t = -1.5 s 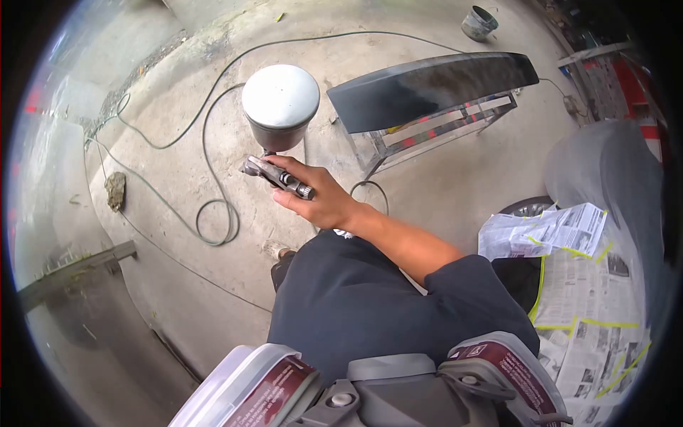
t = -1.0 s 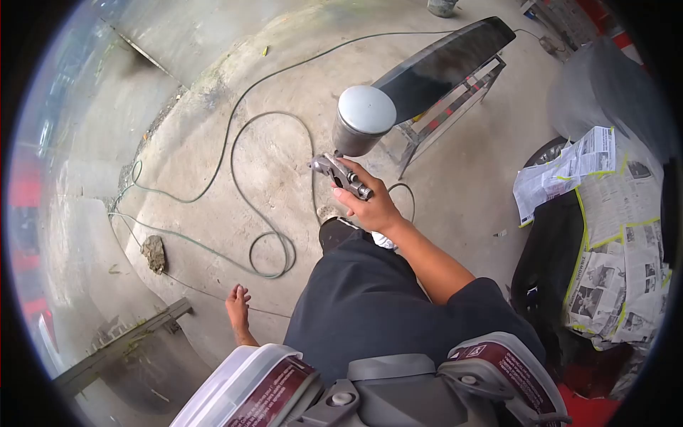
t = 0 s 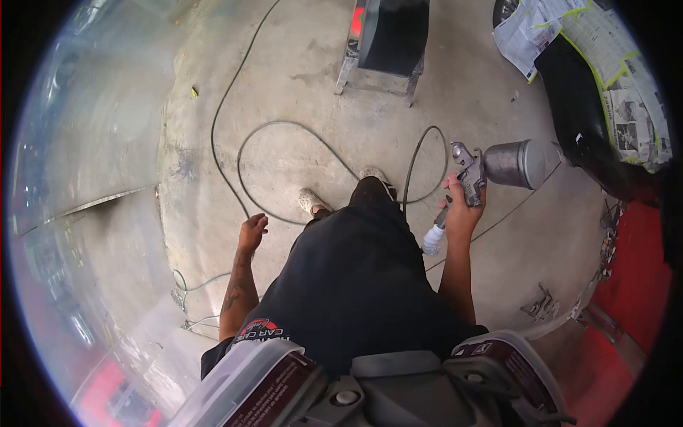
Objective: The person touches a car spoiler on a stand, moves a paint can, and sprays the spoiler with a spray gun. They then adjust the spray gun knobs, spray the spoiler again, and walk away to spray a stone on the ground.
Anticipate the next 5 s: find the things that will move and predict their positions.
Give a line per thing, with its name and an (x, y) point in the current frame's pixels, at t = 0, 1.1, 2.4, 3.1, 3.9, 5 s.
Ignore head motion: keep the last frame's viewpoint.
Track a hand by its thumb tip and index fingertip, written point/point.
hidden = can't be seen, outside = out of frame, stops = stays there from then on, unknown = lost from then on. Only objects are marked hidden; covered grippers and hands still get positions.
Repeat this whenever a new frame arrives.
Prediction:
metal spray gun with paint cup: (475, 171) (419, 228) (385, 188) (366, 178) (323, 163) (157, 26)
left hand: (265, 217)/(264, 214) (252, 219)/(253, 217) (351, 226)/(379, 215) (341, 224)/(359, 205) (301, 219)/(305, 193) (180, 81)/(191, 78)
right hand: (454, 176)/(463, 170) (398, 244)/(415, 222) (353, 216)/(358, 190) (343, 217)/(348, 185) (308, 208)/(311, 165) (144, 47)/(153, 24)

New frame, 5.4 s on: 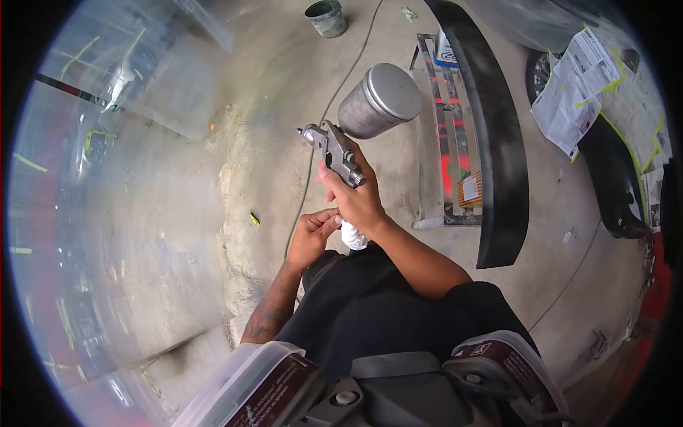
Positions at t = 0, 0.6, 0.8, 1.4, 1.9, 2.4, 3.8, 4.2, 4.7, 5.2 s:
metal spray gun with paint cup: (341, 144) (376, 83) (367, 60) (368, 17) (373, 12) outside outside outside outside outside
left hand: (340, 219)/(349, 214) (329, 112)/(335, 119) (326, 84)/(331, 92) (255, 86)/(254, 92) (296, 52)/(291, 64) (326, 35)/(327, 39) (317, 29)/(316, 35) (319, 31)/(318, 37) (327, 28)/(325, 34) (326, 30)/(325, 35)
right hand: (324, 170)/(333, 136) (351, 74)/(365, 77) (348, 51)/(359, 54) (353, 19)/(370, 16) (364, 12)/(374, 15) outside outside outside outside outside/(360, 0)

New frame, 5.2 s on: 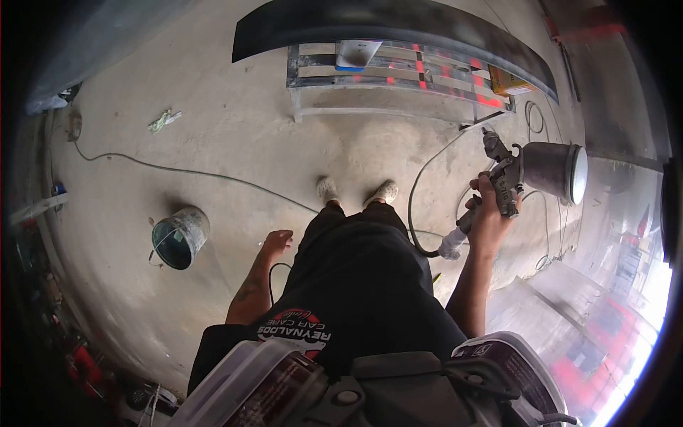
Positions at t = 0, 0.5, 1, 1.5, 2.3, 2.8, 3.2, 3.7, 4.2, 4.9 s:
metal spray gun with paint cup: (510, 173) (466, 172) (502, 156) (561, 176) (555, 146) (592, 165) (598, 170) (576, 175) (607, 147) (562, 20)
left hand: (292, 233)/(292, 234) (427, 235)/(434, 220) (469, 215)/(471, 207) (475, 200)/(474, 184) (397, 177)/(385, 171) (377, 187)/(363, 182) (391, 171)/(374, 166) (379, 178)/(369, 176) (382, 182)/(371, 178) (357, 215)/(355, 216)
right hand: (483, 180)/(495, 170) (447, 196)/(459, 160) (489, 181)/(497, 147) (550, 180)/(554, 175) (549, 165)/(550, 142) (582, 166)/(582, 165) (590, 165)/(591, 165) (567, 182)/(572, 171) (598, 149)/(598, 148) (553, 30)/(550, 31)

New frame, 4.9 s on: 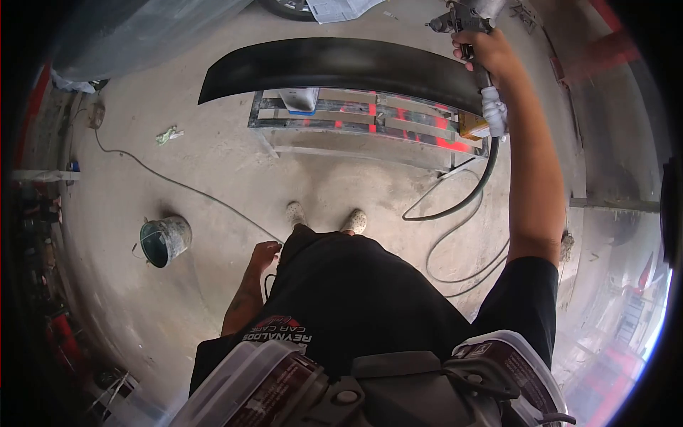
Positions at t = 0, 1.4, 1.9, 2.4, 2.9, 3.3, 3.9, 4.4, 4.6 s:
metal spray gun with paint cup: (467, 18) (588, 136) (412, 28) (369, 26) (585, 143) (570, 150) (309, 116) (300, 61) (178, 78)
left hand: (280, 246)/(281, 248) (261, 231)/(262, 231) (256, 231)/(258, 230) (257, 240)/(258, 242) (258, 224)/(259, 224) (263, 227)/(263, 227) (254, 228)/(255, 231) (241, 225)/(243, 226) (210, 216)/(213, 219)
right hand: (455, 35)/(455, 39) (572, 139)/(572, 141) (396, 50)/(404, 47) (360, 54)/(366, 48) (567, 145)/(567, 147) (550, 156)/(552, 157) (293, 151)/(305, 115) (286, 90)/(297, 81) (175, 103)/(181, 90)

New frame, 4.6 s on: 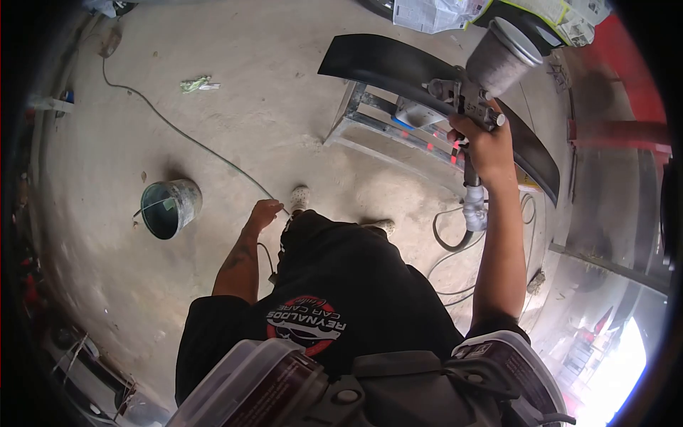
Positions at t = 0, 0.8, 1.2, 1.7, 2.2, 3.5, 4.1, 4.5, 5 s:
metal spray gun with paint cup: (472, 94) outside (513, 41) (575, 190) (584, 229) (569, 272) (593, 235) (594, 208) (600, 194)
long green air hose: (438, 235) (438, 235) (438, 235) (398, 233) (426, 232) (471, 226) (507, 241) (516, 246) (542, 229)
left hand: (282, 205)/(280, 208) (244, 213)/(244, 214) (249, 218)/(249, 218) (414, 250)/(434, 220) (437, 231)/(434, 224) (474, 236)/(467, 233) (523, 257)/(517, 257) (535, 259)/(530, 261) (566, 241)/(563, 243)
right hand: (454, 117)/(456, 103) outside (494, 48)/(495, 55) (563, 184)/(557, 182) (574, 226)/(573, 227) (564, 274)/(564, 271) (589, 242)/(591, 233) (593, 216)/(593, 208) (601, 199)/(600, 195)

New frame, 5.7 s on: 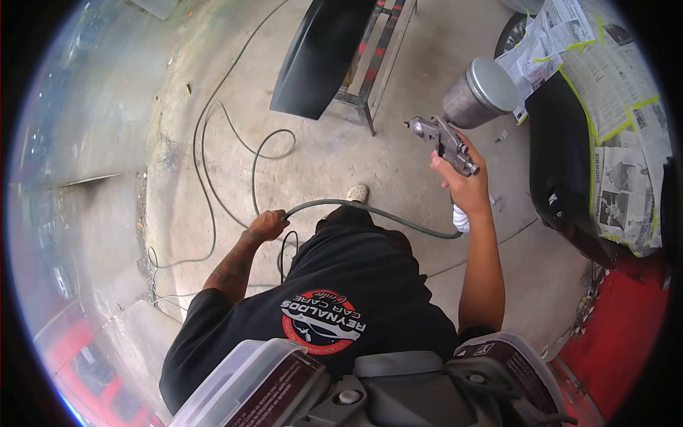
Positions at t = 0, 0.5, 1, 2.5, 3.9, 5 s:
metal spray gun with paint cup: (454, 133) (456, 163) (483, 24) outside (434, 62) (203, 270)
long green air hose: (309, 204) (349, 243) (402, 182) (459, 19) (469, 175) (328, 311)
left hand: (287, 223)/(282, 220) (349, 274)/(343, 279) (419, 228)/(416, 234) (484, 24)/(480, 30) (496, 201)/(493, 212) (354, 297)/(349, 300)
right hand: (438, 157)/(446, 128) (456, 182)/(450, 160) (484, 40)/(477, 25) outside (448, 70)/(434, 61) (227, 283)/(202, 272)

